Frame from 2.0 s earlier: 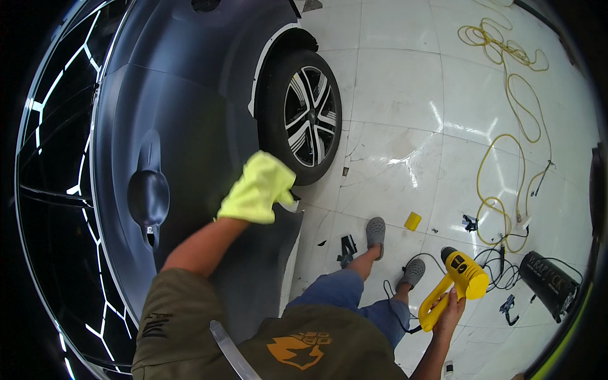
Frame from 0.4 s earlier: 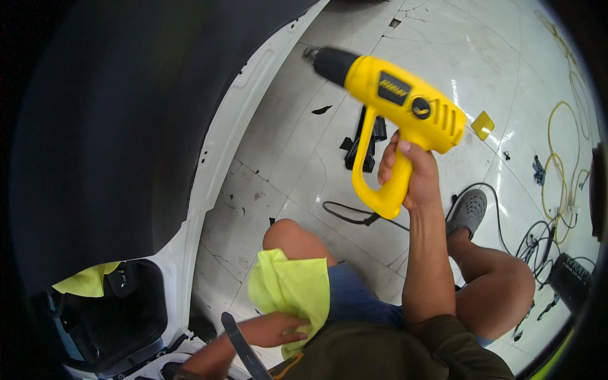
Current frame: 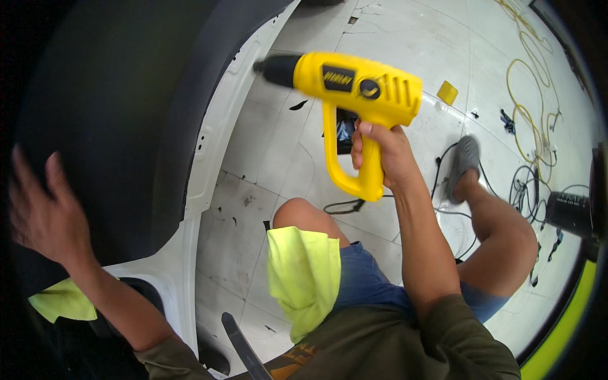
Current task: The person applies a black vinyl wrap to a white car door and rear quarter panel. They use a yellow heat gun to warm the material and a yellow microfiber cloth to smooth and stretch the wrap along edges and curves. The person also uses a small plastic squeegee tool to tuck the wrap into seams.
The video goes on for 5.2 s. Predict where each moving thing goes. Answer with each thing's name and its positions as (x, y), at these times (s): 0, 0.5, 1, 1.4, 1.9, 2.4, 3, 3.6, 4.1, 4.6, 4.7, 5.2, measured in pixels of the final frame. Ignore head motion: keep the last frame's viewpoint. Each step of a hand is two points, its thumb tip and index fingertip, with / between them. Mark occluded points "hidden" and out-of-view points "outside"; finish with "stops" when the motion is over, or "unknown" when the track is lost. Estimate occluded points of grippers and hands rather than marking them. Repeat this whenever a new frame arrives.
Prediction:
yellow heat gun: (353, 93) (361, 90) (351, 100) (327, 157) (336, 118) (371, 65) (389, 44) (350, 67) (344, 108) (352, 104) stops
left hand: (52, 168)/(24, 162) (51, 156)/(28, 139) unknown
right hand: (366, 121)/(362, 123) (374, 119)/(368, 121) (358, 132)/(353, 132) (335, 183)/(330, 180) (333, 161)/(327, 158) (359, 91)/(353, 94) (373, 64)/(366, 67) (349, 84)/(350, 83) (348, 128)/(349, 122) (324, 103)/(323, 96) (312, 67)/(310, 54) (278, 20)/(275, 12)

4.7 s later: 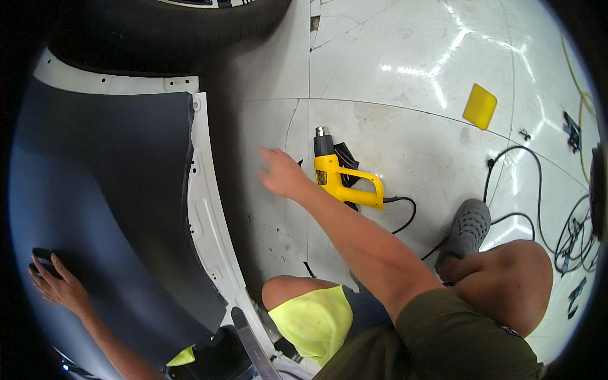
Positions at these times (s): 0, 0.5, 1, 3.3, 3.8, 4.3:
slim utility knife: hidden hidden hidden (227, 140) (207, 141) (198, 139)
left hand: (55, 260)/(34, 256) (59, 277)/(35, 269) unknown
right hand: (265, 173)/(260, 149) (197, 163)/(196, 134) (193, 163)/(193, 132) (214, 152)/(216, 152) (196, 148)/(194, 148) (191, 144)/(195, 146)

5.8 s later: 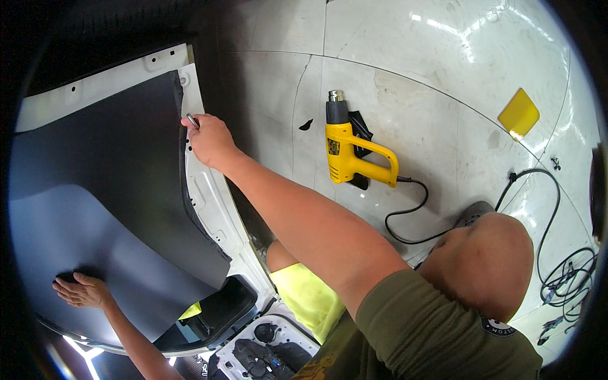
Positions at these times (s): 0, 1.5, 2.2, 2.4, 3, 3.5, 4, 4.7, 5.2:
yellow microfiber cloth: (308, 298) (308, 298) (308, 298) (308, 298) (306, 294) (124, 329) (213, 313) (288, 287) (304, 309)
slim utility knife: (194, 122) (201, 96) (192, 77) (195, 72) (290, 127) (295, 122) (358, 130) (326, 159) (185, 235)
left hand: (76, 274)/(55, 276) (76, 275)/(58, 280) (79, 274)/(60, 277) (76, 274)/(58, 278) (314, 302)/(307, 271) (119, 299)/(107, 302) unknown
right hand: (192, 128)/(187, 119) (196, 110)/(189, 81) (190, 94)/(187, 66) (195, 89)/(196, 65) (275, 79)/(277, 81) (287, 88)/(277, 89) (362, 103)/(357, 94) (335, 152)/(337, 146) (319, 141)/(318, 133)

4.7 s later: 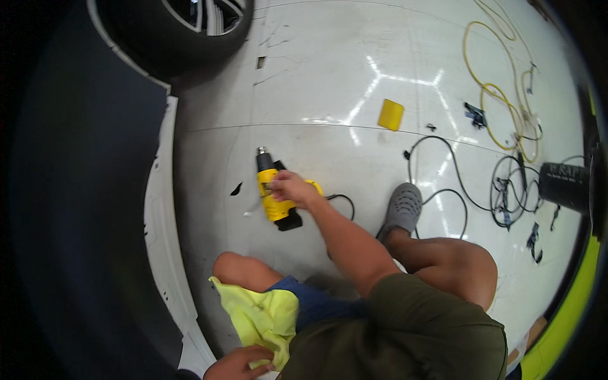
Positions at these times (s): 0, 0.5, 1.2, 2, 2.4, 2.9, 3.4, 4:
yellow microfiber cloth: (261, 318) (291, 334) (291, 334) (291, 334) (291, 334) outside outside hidden
slim utility knife: (264, 195) (152, 218) (170, 172) (216, 148) (251, 133) (450, 258) (570, 125) (546, 346)
left hand: (253, 361)/(256, 348) (164, 214)/(178, 206) (164, 176)/(147, 145) (158, 110)/(151, 81) (265, 244)/(247, 210) outside outside unknown
right hand: (271, 185)/(271, 183) (265, 155)/(262, 155) (171, 150)/(163, 162) (214, 145)/(211, 143) (248, 144)/(244, 137) (455, 278)/(452, 261) (571, 162)/(559, 164) (549, 348)/(548, 337)

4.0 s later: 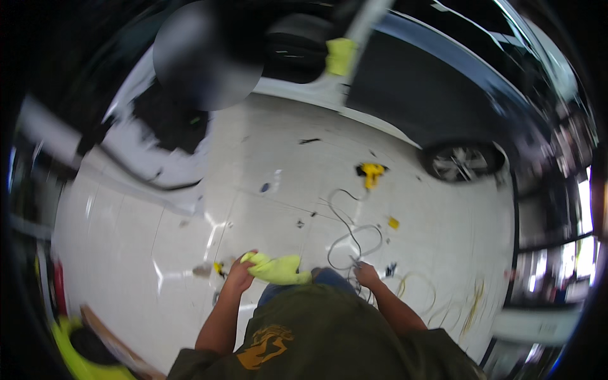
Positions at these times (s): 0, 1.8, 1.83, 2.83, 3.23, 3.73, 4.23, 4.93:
yellow microfiber cloth: (277, 269) (285, 205) (286, 202) (289, 133) (271, 143) (293, 119) stops
slim utility knife: (355, 263) hidden hidden hidden (308, 128) (359, 110) stops
left hand: (256, 262)/(258, 250) (270, 217)/(270, 217) (272, 214)/(272, 214) (289, 138)/(292, 142) (263, 139)/(269, 148) (300, 120)/(303, 123) (349, 113)/(352, 112) (346, 116)/(350, 111)
right hand: (354, 268)/(355, 267) (298, 202)/(300, 204) (299, 197)/(301, 200) (306, 129)/(306, 132) (309, 128)/(307, 131) (353, 110)/(360, 108) stops

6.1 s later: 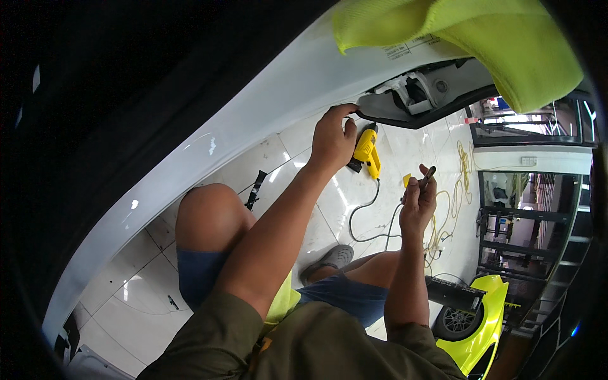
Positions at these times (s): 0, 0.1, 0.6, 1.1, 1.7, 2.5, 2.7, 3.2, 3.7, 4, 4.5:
slim utility knife: (427, 178) (423, 179) (398, 195) (390, 194) (397, 193) (382, 201) (379, 200) (371, 199) (387, 190) (421, 188) (425, 175)
left hand: (352, 119)/(357, 108) (352, 117)/(356, 106) (352, 122)/(353, 115) (355, 122)/(359, 111) (353, 126)/(359, 111) (383, 133)/(389, 119) (394, 132)/(399, 119) (402, 127)/(402, 117) (400, 123)/(398, 117) (388, 124)/(393, 116) (392, 132)/(399, 116)
right hand: (413, 179)/(420, 167) (411, 181)/(417, 170) (389, 201)/(394, 190) (383, 201)/(388, 191) (387, 202)/(389, 194) (374, 210)/(376, 205) (371, 210)/(374, 203) (365, 209)/(368, 203) (379, 205)/(381, 191) (406, 200)/(410, 184) (412, 190)/(412, 174)

